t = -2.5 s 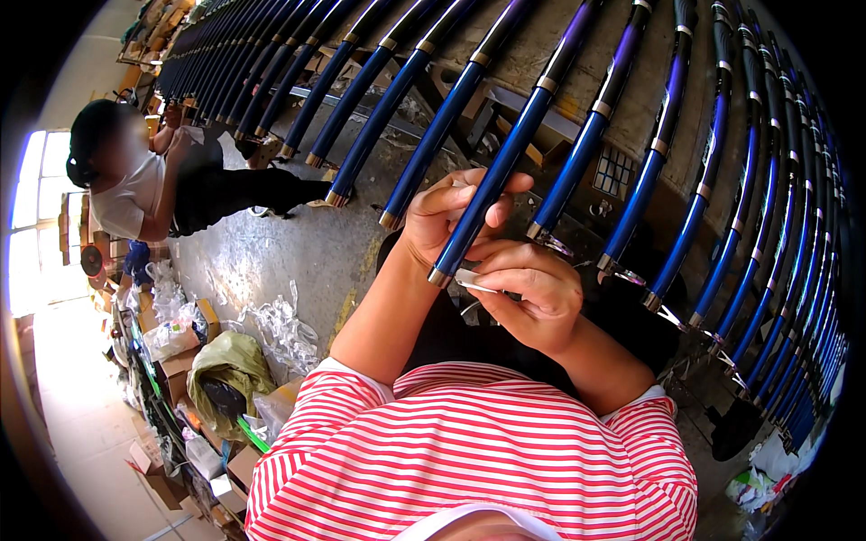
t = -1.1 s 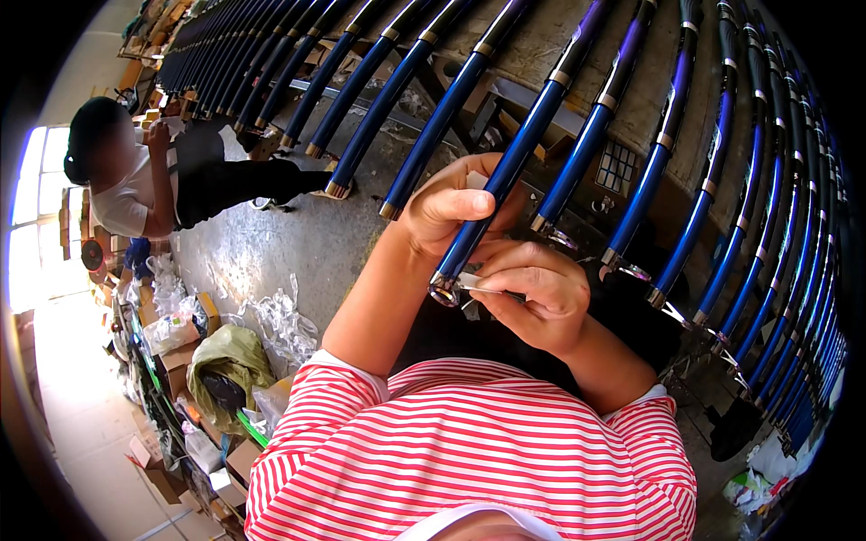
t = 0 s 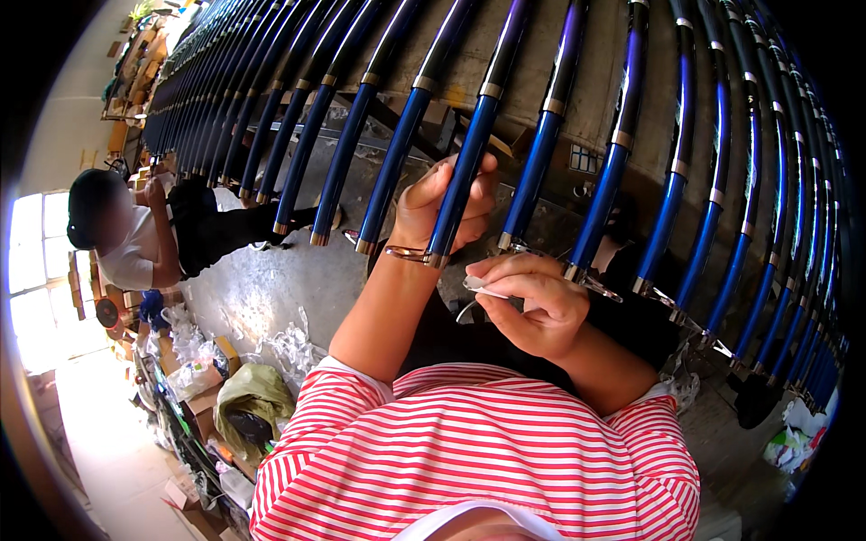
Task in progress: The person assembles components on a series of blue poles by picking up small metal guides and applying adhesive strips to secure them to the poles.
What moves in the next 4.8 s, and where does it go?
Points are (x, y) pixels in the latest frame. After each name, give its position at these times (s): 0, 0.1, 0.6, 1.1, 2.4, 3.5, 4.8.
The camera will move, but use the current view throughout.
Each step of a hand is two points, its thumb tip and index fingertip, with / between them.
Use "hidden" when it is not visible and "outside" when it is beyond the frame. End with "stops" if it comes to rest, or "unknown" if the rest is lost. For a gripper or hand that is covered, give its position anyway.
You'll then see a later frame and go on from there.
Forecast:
small white strip: (482, 287) (480, 287) (471, 285) (458, 285) (459, 301) (456, 300) (516, 308)
left hand: (429, 169)/(490, 159) (430, 181)/(493, 168) (431, 198)/(494, 180) (422, 201)/(493, 181) (431, 215)/(482, 205) (457, 238)/(484, 206) (485, 214)/(543, 208)
right hand: (481, 296)/(489, 289) (478, 297)/(487, 289) (473, 294)/(481, 289) (467, 297)/(474, 289) (466, 307)/(468, 300) (463, 308)/(466, 296) (519, 311)/(526, 308)

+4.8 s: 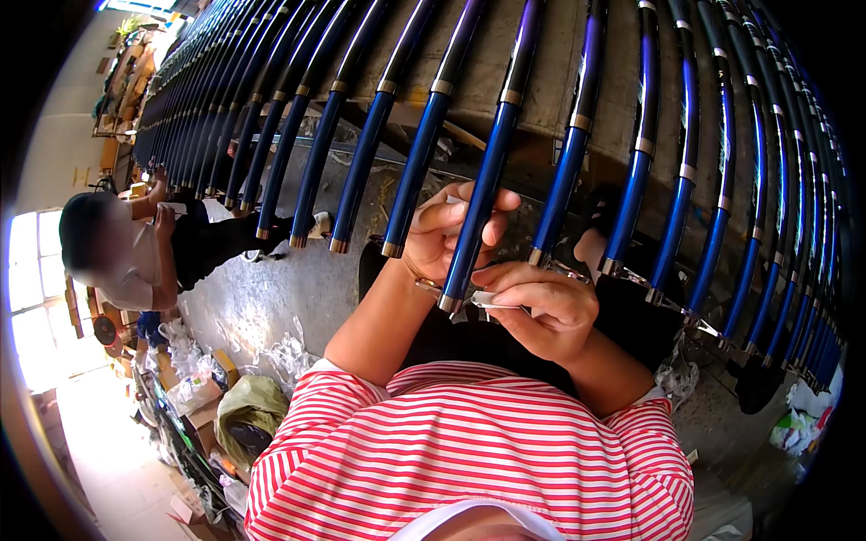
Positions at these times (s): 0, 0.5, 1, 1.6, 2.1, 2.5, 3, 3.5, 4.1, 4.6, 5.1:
blue fishing rod: (580, 122) (580, 122) (580, 122) (580, 122) (581, 121) (576, 123) (580, 122) (586, 125) (591, 129) (605, 133) (610, 138)
small white strip: (489, 300) (483, 308) (479, 311) (497, 305) (524, 328) (552, 317) (543, 313) (532, 320) (532, 329) stops
left hand: (452, 209)/(509, 200) (452, 217)/(501, 210) (463, 223)/(480, 211) (446, 178)/(509, 169) (537, 144)/(590, 168) (502, 187)/(568, 183) (503, 210)/(565, 192) (508, 225)/(570, 198) (511, 230)/(563, 210) (531, 240)/(545, 232) (539, 248)/(546, 219)
right hand: (492, 303)/(497, 299) (482, 310)/(490, 306) (480, 313)/(487, 307) (494, 308)/(508, 304) (524, 326)/(535, 330) (553, 321)/(566, 318) (542, 321)/(553, 315) (537, 326)/(545, 321) (539, 332)/(543, 328) stops

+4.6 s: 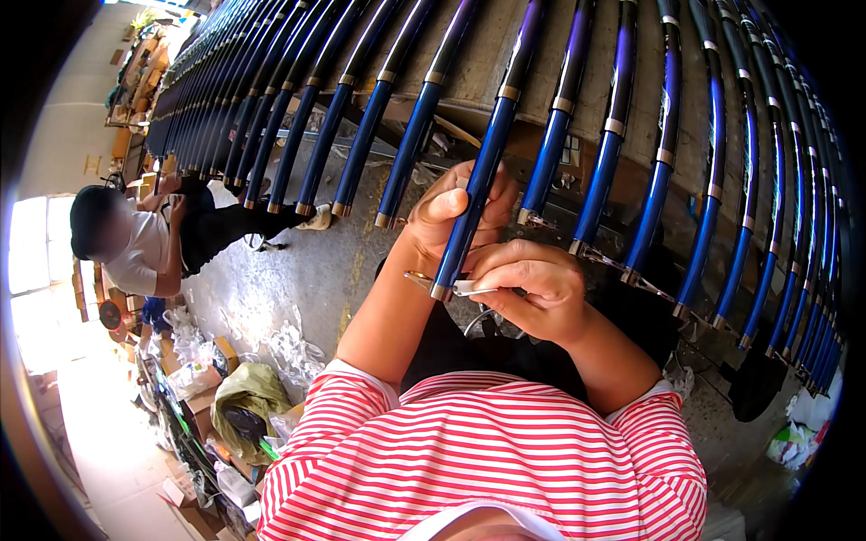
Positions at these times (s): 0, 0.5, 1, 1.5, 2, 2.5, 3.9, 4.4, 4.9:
blue fishing rod: (563, 104) (563, 104) (563, 104) (571, 109) (578, 111) (579, 111) (580, 111) (553, 103) (552, 102)
small white strip: (470, 288) (465, 287) (493, 295) (545, 303) (534, 298) (520, 305) (509, 307) (551, 315) (576, 318)
left hand: (454, 195)/(483, 196) (456, 200)/(482, 184) (449, 129)/(503, 128) (496, 169)/(556, 180) (497, 223)/(548, 226) (498, 228)/(538, 229) (490, 236)/(538, 240) (497, 118)/(553, 147) (541, 194)/(598, 200)
right hand: (476, 294)/(479, 288) (476, 292)/(479, 287) (497, 300)/(509, 295) (544, 306)/(554, 304) (534, 307)/(547, 299) (526, 312)/(535, 307) (519, 316)/(526, 306) (553, 317)/(565, 317) (575, 320)/(589, 318)

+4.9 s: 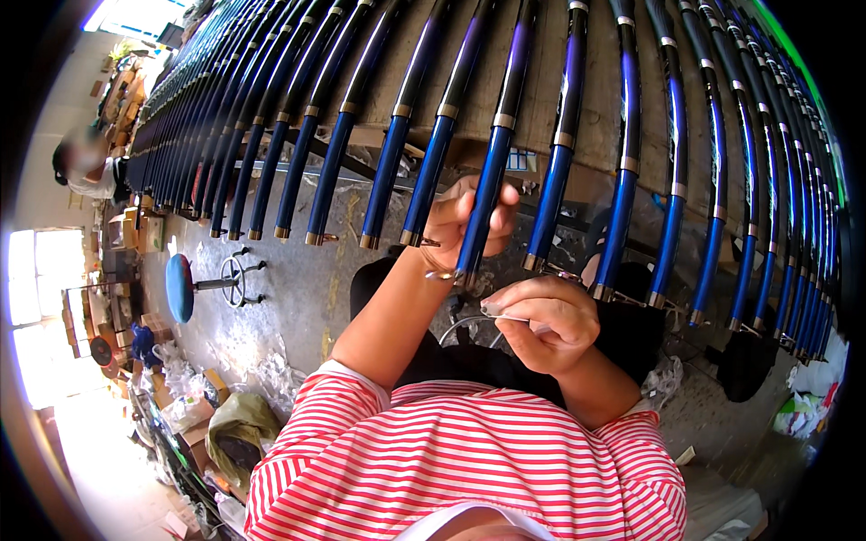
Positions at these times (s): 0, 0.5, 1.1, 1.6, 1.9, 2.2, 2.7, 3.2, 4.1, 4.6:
small white strip: (495, 312) (481, 308) (477, 314) (474, 319) (471, 321) (466, 324) (462, 315) (459, 311) (663, 439) hidden
left hand: (447, 198)/(510, 195) (452, 214)/(511, 207) (455, 215)/(513, 207) (450, 223)/(490, 225) (454, 230)/(491, 222) (424, 236)/(482, 243) (429, 207)/(501, 231) (434, 193)/(481, 224) (466, 278)/(467, 294) (493, 264)/(508, 281)
right hand: (495, 315)/(508, 311) (486, 312)/(495, 308) (481, 318)/(489, 315) (480, 323)/(487, 317) (478, 326)/(486, 320) (477, 328)/(482, 321) (473, 320)/(478, 313) (464, 320)/(471, 313) (664, 439)/(672, 438) (496, 329)/(496, 311)

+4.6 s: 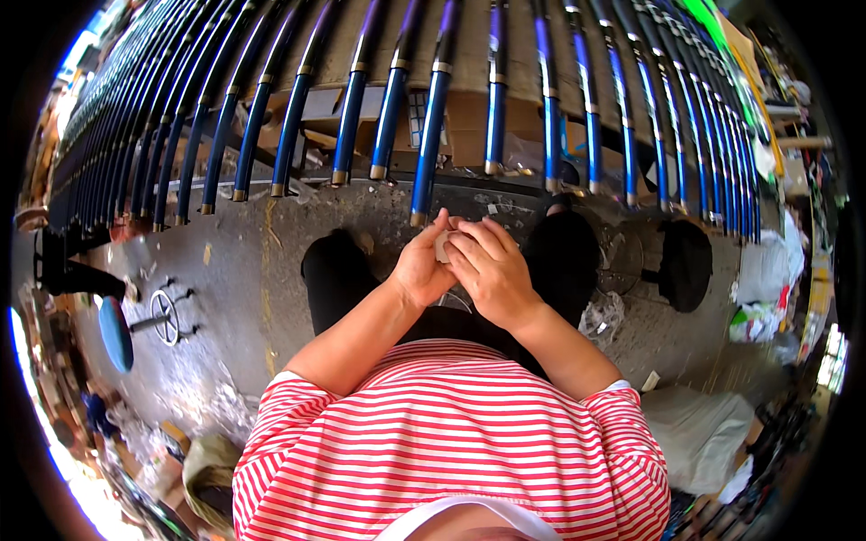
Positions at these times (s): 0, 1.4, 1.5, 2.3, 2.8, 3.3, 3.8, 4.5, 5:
blue fishing rod: (497, 77) (497, 77) (497, 77) (493, 82) (522, 74) (531, 76) stops
small white strip: (442, 246) (534, 331) (528, 332) (529, 236) (529, 238) (520, 236) (513, 231) (508, 242) (510, 243)
left hand: (439, 210)/(457, 222) (528, 341)/(529, 338) (522, 342)/(523, 338) (441, 168)/(457, 163) (439, 136)/(484, 120) (449, 161)/(494, 147) (462, 180)/(502, 155) (467, 181)/(503, 154) (471, 183)/(500, 158)
right hand: (458, 266)/(454, 248) (549, 339)/(558, 340) (544, 345)/(549, 342) (538, 246)/(542, 235) (535, 252)/(541, 239) (523, 247)/(534, 236) (516, 247)/(526, 231) (514, 252)/(519, 240) (515, 255)/(524, 240)

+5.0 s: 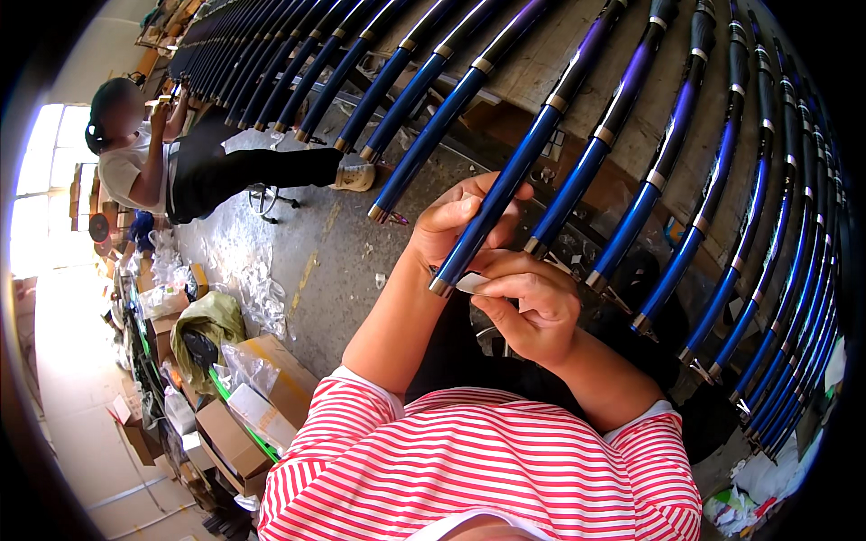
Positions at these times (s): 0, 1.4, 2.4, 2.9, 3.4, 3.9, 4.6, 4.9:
small white strip: (472, 283) (476, 289) (489, 302) (536, 339) (521, 315) (507, 315) stops
small stack of white strips: hidden (480, 200) hidden hidden (513, 219) (511, 225) (518, 226) (519, 226)
left hand: (460, 201)/(527, 190) (494, 223)/(508, 203) (468, 143)/(532, 150) (532, 155)/(595, 166) (504, 219)/(575, 212) (508, 229)/(572, 209) (505, 237)/(573, 216) (507, 244)/(566, 230)
right hand: (472, 298)/(487, 289) (478, 303)/(487, 294) (491, 316)/(502, 310) (532, 349)/(551, 348) (522, 331)/(533, 326) (512, 328)/(523, 323) stops

